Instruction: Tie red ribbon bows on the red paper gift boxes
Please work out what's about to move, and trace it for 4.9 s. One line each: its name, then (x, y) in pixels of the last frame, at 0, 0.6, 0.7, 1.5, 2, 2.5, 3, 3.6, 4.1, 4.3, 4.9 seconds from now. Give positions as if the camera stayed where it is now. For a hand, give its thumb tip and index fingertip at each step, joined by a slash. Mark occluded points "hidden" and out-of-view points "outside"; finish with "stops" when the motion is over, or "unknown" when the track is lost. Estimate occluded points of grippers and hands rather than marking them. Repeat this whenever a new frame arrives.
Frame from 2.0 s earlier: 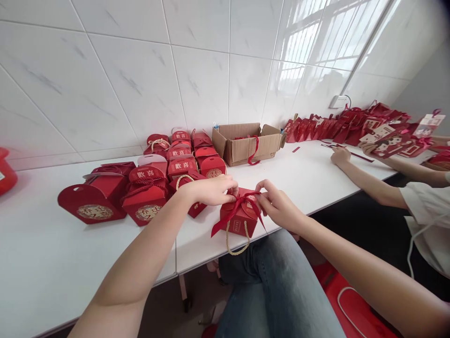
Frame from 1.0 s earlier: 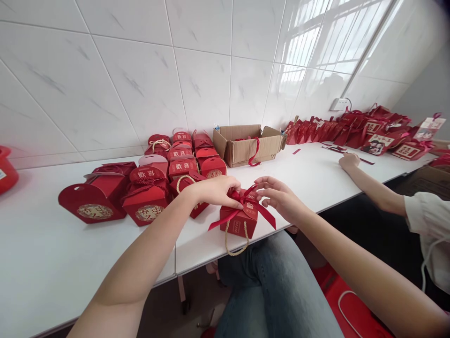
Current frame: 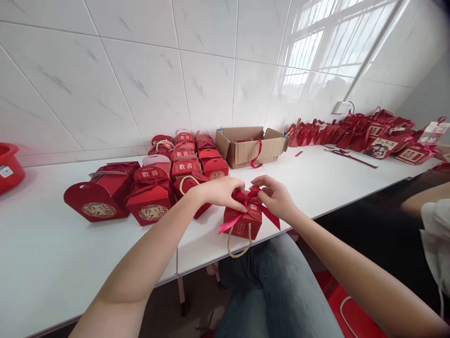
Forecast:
red gift box with ribbon bow: (243, 217) (242, 216) (249, 211) (252, 215) (253, 217) (250, 211) (250, 206) stops
left hand: (248, 212)/(237, 198) (251, 187)/(237, 194) (248, 190)/(233, 192) (247, 197)/(243, 194) (264, 199)/(255, 201) (258, 191)/(251, 196) (245, 187)/(242, 186) (249, 187)/(238, 191) (249, 183)/(237, 191) (249, 185)/(237, 192) (249, 173)/(248, 173)
right hand: (258, 193)/(253, 185) (254, 189)/(258, 189) (256, 186)/(263, 189) (267, 186)/(273, 191) (275, 201)/(281, 219) (267, 218)/(279, 235) (275, 196)/(272, 184) (247, 191)/(246, 194) (246, 191)/(248, 196) (247, 192)/(248, 197) (267, 171)/(257, 176)

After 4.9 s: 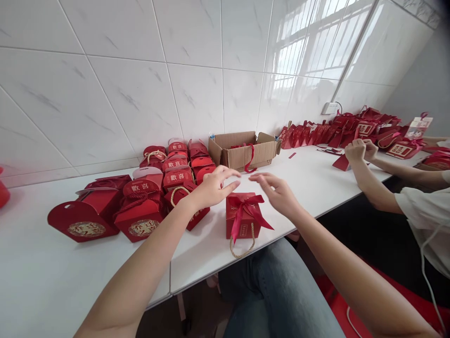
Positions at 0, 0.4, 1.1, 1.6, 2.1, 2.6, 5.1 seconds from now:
red gift box with ribbon bow: (243, 216) (243, 216) (243, 215) (244, 215) (236, 221) (238, 219) (317, 158)
left hand: (239, 182)/(239, 181) (233, 204)/(232, 198) (234, 194)/(243, 184) (236, 193)/(242, 181) (235, 197)/(242, 196) (234, 188)/(238, 193) unknown
right hand: (258, 179)/(249, 183) (268, 202)/(262, 190) (260, 204)/(257, 194) (259, 201)/(256, 195) (256, 206)/(253, 198) (260, 206)/(256, 198) (258, 208)/(272, 198)

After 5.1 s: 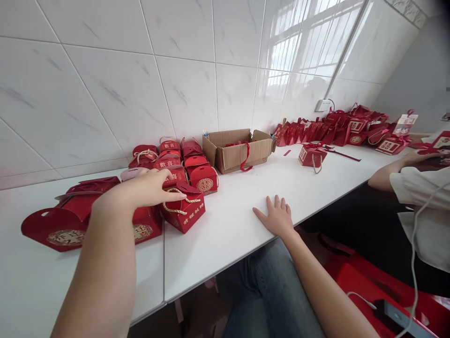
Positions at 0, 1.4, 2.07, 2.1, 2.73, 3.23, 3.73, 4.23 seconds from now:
red satin ribbon: (246, 158) (246, 158) (240, 164) (239, 165) (254, 176) (249, 222) (255, 200) (282, 203)
right hand: (255, 208)/(268, 197) (245, 200)/(254, 189) (236, 184)/(235, 184) (237, 183)/(236, 183) (247, 216)/(240, 218) (225, 251)/(215, 257) (230, 223)/(226, 224) (293, 175)/(291, 179)

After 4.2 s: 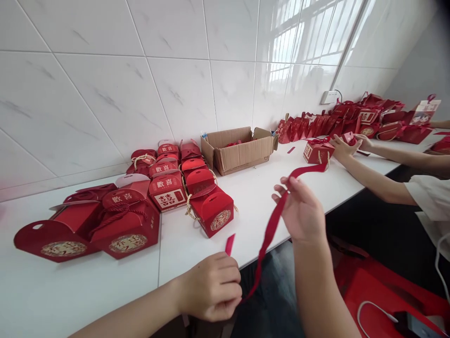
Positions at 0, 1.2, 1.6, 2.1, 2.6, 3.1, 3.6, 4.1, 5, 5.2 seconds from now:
red gift box with gold rope handles: (213, 211) (213, 211) (213, 211) (213, 211) (213, 211) (213, 211) (219, 222) (219, 224) (225, 243) (220, 246)
red satin ribbon: (273, 223) (248, 217) (256, 222) (249, 224) (281, 220) (312, 218) (263, 236) (258, 242) (247, 252) (244, 256)
left hand: (238, 293)/(235, 300) (230, 265)/(220, 279) (229, 270)/(230, 266) (221, 280)/(223, 283) (215, 280)/(216, 290) (209, 225)/(203, 207) (205, 222)/(198, 202) (209, 234)/(207, 207) (206, 233)/(208, 216) (194, 224)/(195, 215)
right hand: (293, 179)/(292, 182) (267, 184)/(268, 190) (277, 183)/(276, 184) (272, 184)/(272, 186) (331, 178)/(333, 177) (359, 177)/(353, 178) (251, 202)/(260, 221) (243, 205)/(254, 222) (226, 228)/(229, 222) (221, 231)/(219, 225)

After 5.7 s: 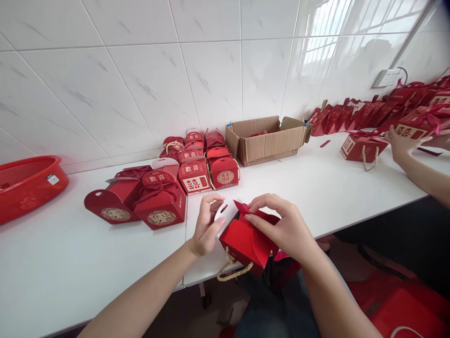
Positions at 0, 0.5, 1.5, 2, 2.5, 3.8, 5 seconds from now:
red gift box with gold rope handles: (247, 240) (248, 241) (220, 227) stops
red satin ribbon: (267, 219) (260, 219) (248, 221) (229, 214) (226, 209) (222, 215) (237, 167)
left hand: (225, 219)/(224, 203) (226, 222)/(226, 208) (212, 163)/(212, 173) (182, 132)/(182, 143) (167, 135)/(152, 152) (175, 143)/(151, 122) (167, 102)/(151, 93)
right hand: (248, 217)/(250, 217) (246, 216)/(250, 216) (308, 232)/(305, 254) unknown

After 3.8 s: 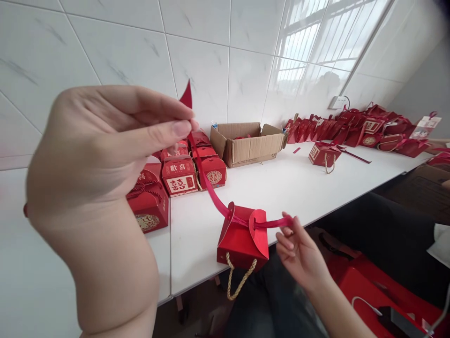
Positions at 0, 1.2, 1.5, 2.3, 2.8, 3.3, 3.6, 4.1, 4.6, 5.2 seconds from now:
red satin ribbon: (225, 211) (251, 161) (251, 157) (253, 157) (254, 155) (250, 156) (254, 165) (255, 163) (258, 162) (240, 146)
left hand: (191, 132)/(171, 107) (187, 90)/(167, 78) (194, 92)/(180, 84) (178, 81)/(171, 65) (175, 74)/(157, 55) (166, 73)/(147, 63) (220, 104)/(216, 93) (249, 118)/(239, 117) (223, 131)/(235, 141) (238, 145)/(240, 143)
right hand: (294, 217)/(284, 216) (275, 101)/(265, 109) (278, 93)/(265, 104) (271, 100)/(265, 112) (277, 87)/(263, 99) (272, 90)/(257, 101) (246, 106)/(238, 114) (247, 106)/(235, 131) (251, 141)/(238, 147) (246, 141)/(234, 150)

